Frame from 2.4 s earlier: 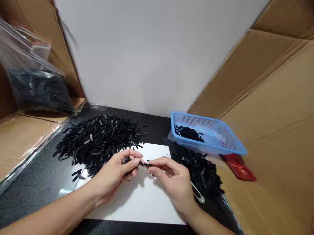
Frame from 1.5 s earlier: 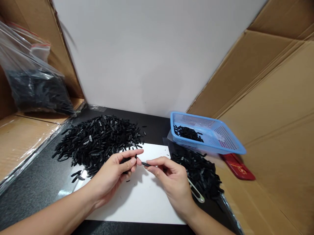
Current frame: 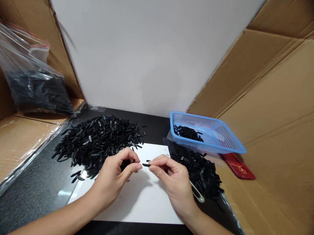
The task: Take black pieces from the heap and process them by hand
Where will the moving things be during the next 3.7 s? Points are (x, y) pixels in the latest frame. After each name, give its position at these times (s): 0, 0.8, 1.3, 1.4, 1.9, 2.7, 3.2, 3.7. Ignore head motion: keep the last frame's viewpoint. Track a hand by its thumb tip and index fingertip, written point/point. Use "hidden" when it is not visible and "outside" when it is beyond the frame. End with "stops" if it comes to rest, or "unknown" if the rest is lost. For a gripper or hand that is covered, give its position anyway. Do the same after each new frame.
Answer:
left hand: (142, 161)/(139, 167) (140, 164)/(144, 170) (136, 171)/(138, 180) (136, 168)/(138, 178) (136, 156)/(133, 166) (146, 164)/(146, 165) (145, 161)/(144, 168) (146, 159)/(142, 170)
right hand: (148, 165)/(149, 166) (146, 165)/(147, 166) (144, 167)/(144, 169) (144, 167)/(145, 169) (146, 168)/(147, 166) (149, 165)/(148, 162) (150, 164)/(147, 160) (150, 164)/(146, 158)

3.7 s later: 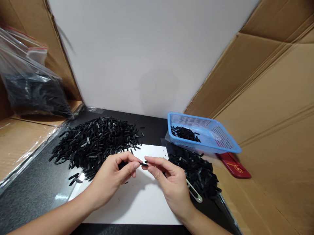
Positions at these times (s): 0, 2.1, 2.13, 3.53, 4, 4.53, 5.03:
handful of black plastic pieces: (123, 165) hidden hidden (125, 170) (125, 167) (123, 166) (124, 178)
right hand: (147, 166)/(144, 159) (133, 156)/(136, 155) (133, 157)/(136, 157) (159, 163)/(153, 166) (149, 169)/(147, 168) (151, 168)/(149, 170) (158, 155)/(154, 167)

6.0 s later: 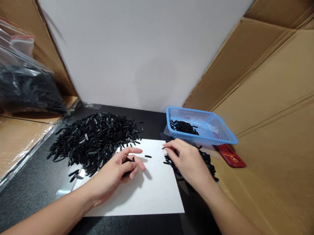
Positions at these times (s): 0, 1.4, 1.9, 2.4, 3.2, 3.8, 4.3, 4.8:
handful of black plastic pieces: (127, 171) (126, 163) (127, 172) (127, 163) (128, 164) (126, 163) (130, 168) (130, 170)
small black plastic piece: (148, 157) (144, 163) (145, 164) (146, 162) hidden hidden hidden hidden
left hand: (141, 162)/(143, 153) (145, 157)/(139, 170) (140, 150)/(140, 167) (147, 159)/(140, 169) (146, 161)/(145, 161) (145, 156)/(141, 164) (142, 165)/(139, 174) (144, 169)/(140, 179)
right hand: (168, 151)/(162, 152) (147, 165)/(145, 165) (148, 165)/(147, 166) (150, 161)/(146, 159) (148, 161)/(145, 163) (149, 162)/(145, 161) (147, 165)/(145, 167) (148, 172)/(148, 175)

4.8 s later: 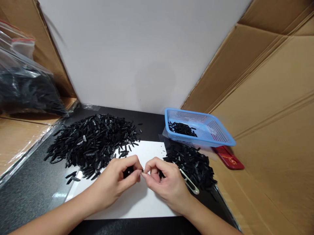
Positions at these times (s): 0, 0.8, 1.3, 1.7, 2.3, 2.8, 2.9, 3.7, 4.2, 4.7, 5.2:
handful of black plastic pieces: (128, 172) (126, 173) (127, 177) (127, 175) (124, 166) (124, 166) (124, 166) (126, 166) (126, 167) (127, 170) (128, 170)
small black plastic piece: hidden hidden (139, 169) (143, 165) (144, 166) (144, 167) (144, 167) (145, 165) (145, 165) hidden hidden
left hand: (142, 171)/(139, 181) (139, 160)/(141, 149) (141, 160)/(147, 158) (141, 157)/(139, 171) (143, 161)/(141, 170) (143, 161)/(139, 171) (143, 161)/(139, 171) (144, 162)/(141, 171) (145, 163)/(140, 173) (136, 161)/(142, 156) (137, 161)/(143, 152)
right hand: (146, 174)/(146, 177) (174, 149)/(169, 154) (143, 167)/(140, 169) (146, 164)/(144, 165) (147, 164)/(145, 166) (146, 167)/(146, 169) (146, 167)/(146, 169) (149, 160)/(150, 171) (146, 168)/(143, 163) (158, 149)/(161, 163) (141, 169)/(131, 161)

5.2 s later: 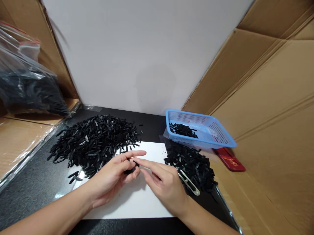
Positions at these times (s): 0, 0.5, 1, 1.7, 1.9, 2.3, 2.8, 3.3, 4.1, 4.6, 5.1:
handful of black plastic pieces: (130, 170) (129, 175) (130, 164) (130, 159) (129, 159) (124, 157) (125, 165) (124, 158) (125, 162) (126, 165) (125, 162)
small black plastic piece: (137, 164) (140, 167) (144, 163) (146, 163) (147, 162) hidden hidden hidden hidden hidden hidden
left hand: (139, 161)/(144, 152) (142, 160)/(147, 154) (140, 167)/(143, 158) (142, 159)/(142, 160) (142, 157)/(141, 159) (140, 155)/(136, 156) (133, 151)/(136, 154) (139, 155)/(140, 156) (143, 160)/(140, 167) (145, 164)/(140, 173) (142, 159)/(140, 161)
right hand: (143, 170)/(133, 161) (142, 170)/(136, 164) (146, 165)/(143, 163) (150, 162)/(148, 167) (152, 158)/(153, 167) (137, 158)/(137, 159) (141, 160)/(137, 157) (145, 156)/(142, 161) (142, 162)/(142, 165) (144, 162)/(141, 165) (177, 150)/(174, 153)

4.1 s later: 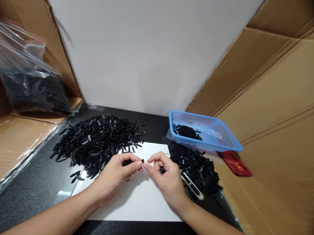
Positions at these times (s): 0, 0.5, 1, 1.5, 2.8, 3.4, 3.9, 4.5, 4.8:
handful of black plastic pieces: (127, 163) (129, 166) (127, 162) (127, 163) (126, 168) (133, 156) (135, 157) hidden hidden
small black plastic piece: hidden hidden (142, 159) (142, 162) (145, 159) (154, 159) hidden hidden hidden
small black plastic piece: hidden hidden hidden hidden hidden (140, 160) (141, 164) (145, 161) (147, 158)
left hand: (146, 161)/(143, 168) (149, 166)/(143, 174) (145, 160)/(142, 162) (145, 158)/(141, 163) (136, 150)/(140, 159) (143, 155)/(141, 162) (146, 157)/(137, 163) (141, 155)/(141, 154) (143, 153)/(141, 159)
right hand: (145, 164)/(145, 167) (147, 164)/(143, 166) (181, 151)/(177, 155) (145, 162)/(141, 161) (149, 159)/(146, 160) (155, 156)/(154, 160) (142, 163)/(140, 169) (147, 159)/(144, 158) (149, 156)/(146, 155)

